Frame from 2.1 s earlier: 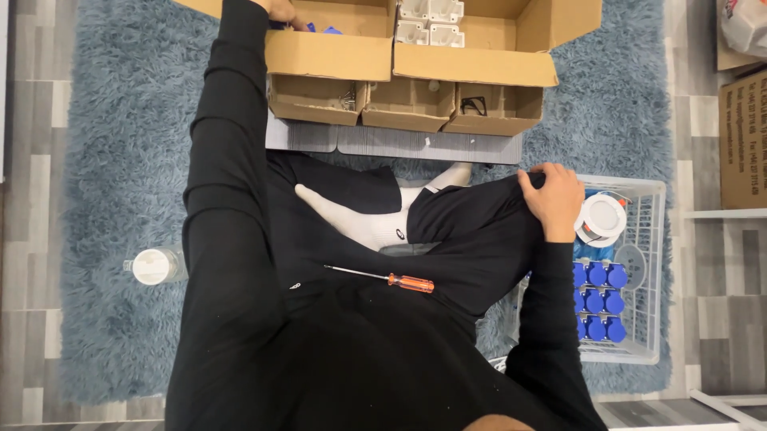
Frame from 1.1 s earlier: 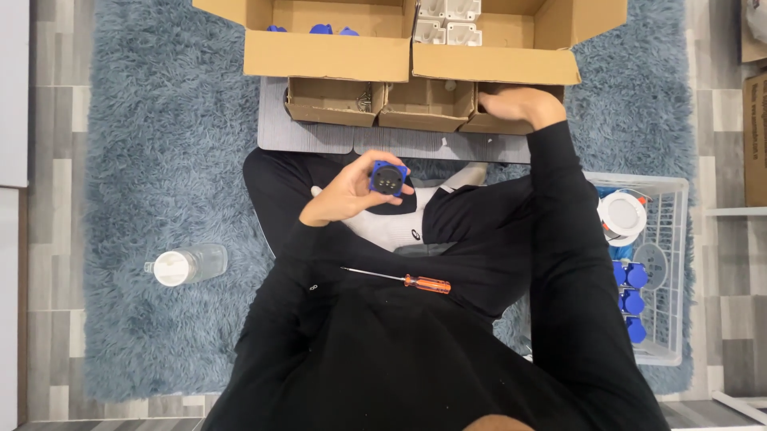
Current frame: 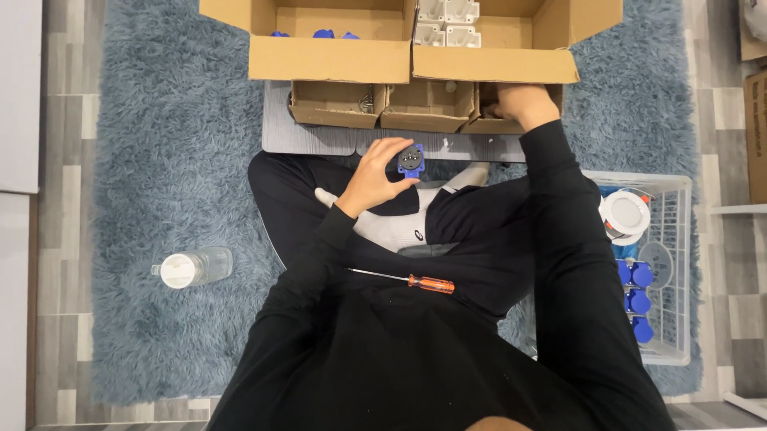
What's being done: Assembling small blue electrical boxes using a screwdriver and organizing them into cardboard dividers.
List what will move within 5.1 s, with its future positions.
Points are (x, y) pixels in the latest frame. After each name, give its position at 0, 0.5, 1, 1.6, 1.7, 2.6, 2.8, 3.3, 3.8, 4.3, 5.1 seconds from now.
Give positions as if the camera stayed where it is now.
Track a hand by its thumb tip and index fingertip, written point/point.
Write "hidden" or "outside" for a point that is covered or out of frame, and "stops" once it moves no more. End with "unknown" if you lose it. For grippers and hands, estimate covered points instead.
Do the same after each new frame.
black rubber gasket: hidden hidden hidden (469, 130) (445, 146) (428, 176) (424, 165) (421, 154) (419, 149) (420, 151) (418, 159)
left hand: (412, 179)/(411, 141) (415, 177)/(409, 138) (415, 177)/(410, 142) (426, 175)/(415, 142) (430, 175)/(421, 143) (415, 177)/(420, 177) (410, 167)/(414, 166) (410, 160)/(412, 156) (408, 155)/(411, 156) (409, 160)/(410, 162) (418, 181)/(409, 142)
right hand: (499, 107)/(506, 87) (503, 106)/(508, 87) (508, 97)/(500, 87) (489, 135)/(492, 125) (466, 148)/(470, 141) (436, 176)/(436, 173) (434, 167)/(433, 165) (431, 160)/(431, 155) (428, 154)/(429, 153) (431, 159)/(431, 160) (432, 172)/(429, 168)

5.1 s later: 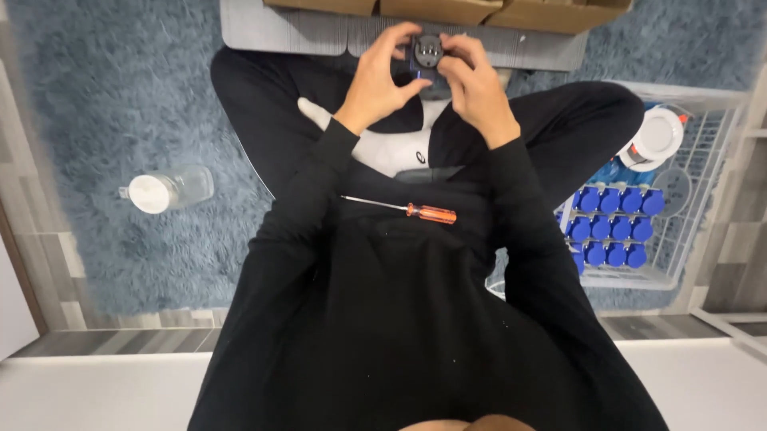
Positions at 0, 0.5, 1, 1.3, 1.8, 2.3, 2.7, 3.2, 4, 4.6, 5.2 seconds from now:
blue socket with black back: (427, 55) (423, 61) (423, 61) (425, 62) (431, 77) (414, 81) (411, 88) (409, 93) (385, 88) (389, 98) (387, 91)
black rubber gasket: (427, 54) (424, 61) (424, 61) (425, 62) (431, 78) (413, 82) (411, 89) (409, 90) (386, 87) (393, 97) (390, 89)
left hand: (424, 86)/(417, 29) (424, 92)/(412, 33) (424, 92)/(411, 32) (423, 90)/(414, 35) (427, 98)/(426, 47) (421, 103)/(405, 59) (418, 110)/(401, 63) (396, 84)/(393, 71) (393, 119)/(388, 64) (399, 125)/(390, 73) (388, 106)/(382, 55)
right hand: (444, 73)/(440, 69) (437, 79)/(434, 76) (438, 79)/(434, 75) (439, 83)/(439, 79) (447, 60)/(448, 56) (435, 68)/(432, 55) (427, 73)/(431, 60) (424, 81)/(424, 70) unknown

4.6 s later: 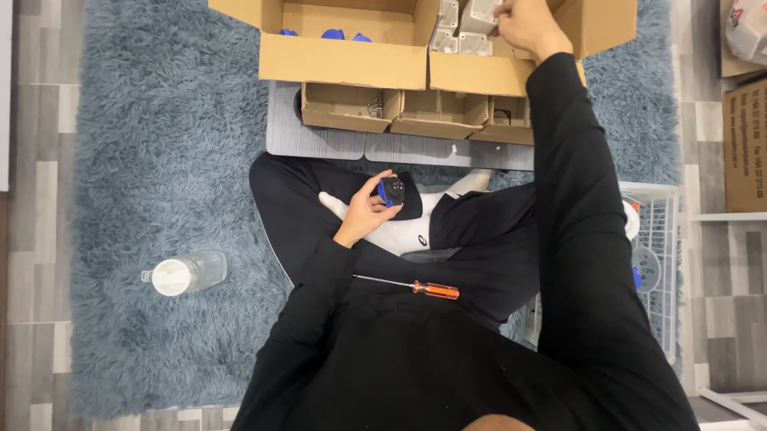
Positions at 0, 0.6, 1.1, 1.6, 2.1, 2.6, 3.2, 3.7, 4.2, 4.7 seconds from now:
blue socket with black back: (389, 190) (388, 183) (402, 192) (429, 210) (420, 209) (369, 201) (371, 208) stops
black rubber gasket: (392, 190) (391, 183) (408, 191) hidden hidden hidden hidden hidden hidden hidden
white square housing: (481, 13) (530, 96) (437, 198) (444, 210) (422, 211) (379, 198) (381, 206) stops
left hand: (398, 213)/(389, 173) (389, 196)/(384, 160) (413, 212)/(401, 170) (436, 230)/(436, 195) (429, 221)/(424, 180) (381, 191)/(377, 172) (383, 201)/(382, 185) stops
right hand: (508, 22)/(498, 17) (529, 123)/(551, 107) (440, 218)/(449, 198) (430, 229)/(448, 185) (422, 227)/(433, 189) (422, 132)/(417, 113) (393, 88)/(402, 96) (397, 107)/(401, 87) (418, 95)/(420, 84) (429, 177)/(413, 170)

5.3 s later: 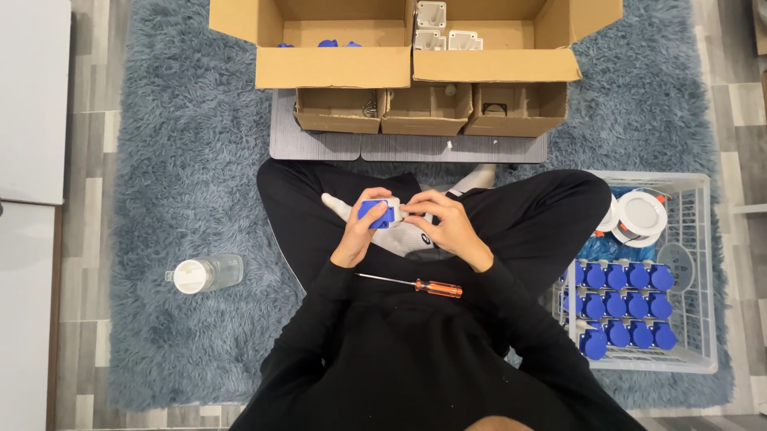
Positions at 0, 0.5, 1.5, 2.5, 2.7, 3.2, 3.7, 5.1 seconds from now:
blue socket with black back: (375, 213) (389, 215) (399, 167) (406, 147) stops
white square housing: (387, 212) (395, 209) (403, 174) (404, 158) stops
orange-handled screwdriver: (419, 285) (419, 285) (421, 287) (470, 191) (466, 132) (394, 99) (399, 96) (453, 80)
left hand: (384, 201)/(388, 193) (411, 217)/(401, 195) (421, 190)/(400, 150) (420, 168)/(399, 131) (417, 166)/(402, 134) (413, 164)/(404, 133) (429, 173)/(408, 140) (357, 97)/(356, 96)
right hand: (405, 218)/(404, 209) (413, 221)/(415, 214) (415, 276)/(421, 276) (482, 194)/(501, 167) (487, 130)/(521, 105) (395, 99)/(412, 74) (401, 94)/(409, 57) (486, 67)/(512, 42)

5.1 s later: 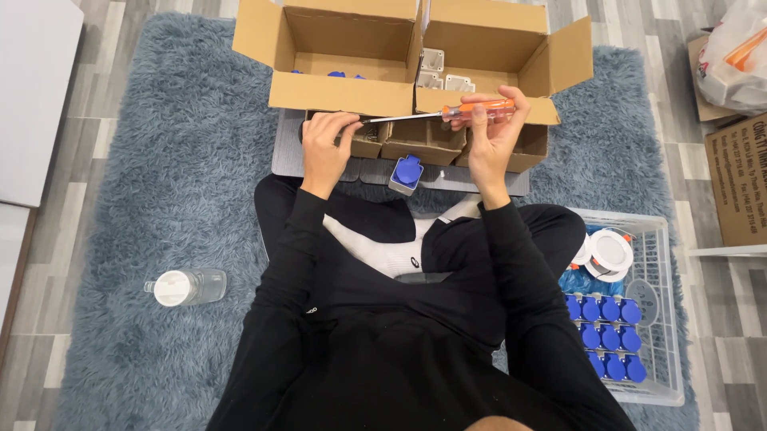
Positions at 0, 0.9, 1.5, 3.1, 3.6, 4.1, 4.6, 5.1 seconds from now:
orange-handled screwdriver: (448, 114) (454, 113) (458, 125) hidden (437, 127) stops
small metal screw: (361, 122) (370, 121) (372, 135) hidden hidden hidden hidden hidden
left hand: (361, 121)/(360, 120) (367, 126)/(370, 124) (372, 137)/(369, 140) (410, 190)/(405, 164) stops
right hand: (480, 104)/(503, 86) (484, 105)/(510, 84) (495, 119)/(523, 91) unknown

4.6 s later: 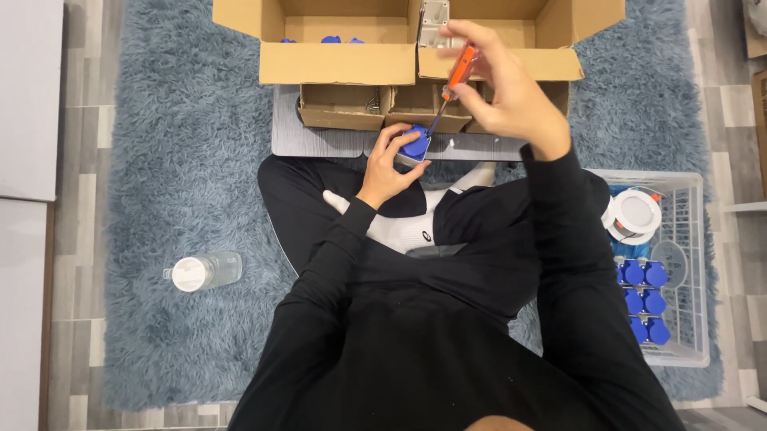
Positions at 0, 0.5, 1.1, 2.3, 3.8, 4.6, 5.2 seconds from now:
orange-handled screwdriver: (448, 95) (451, 93) (446, 96) (449, 97) (445, 99) (455, 85) (409, 101)
right hand: (457, 88)/(451, 28) (425, 72)/(452, 24) (429, 85)/(441, 34) (461, 96)/(446, 26) (455, 98)/(438, 34) (475, 56)/(500, 19) (404, 102)/(407, 81)

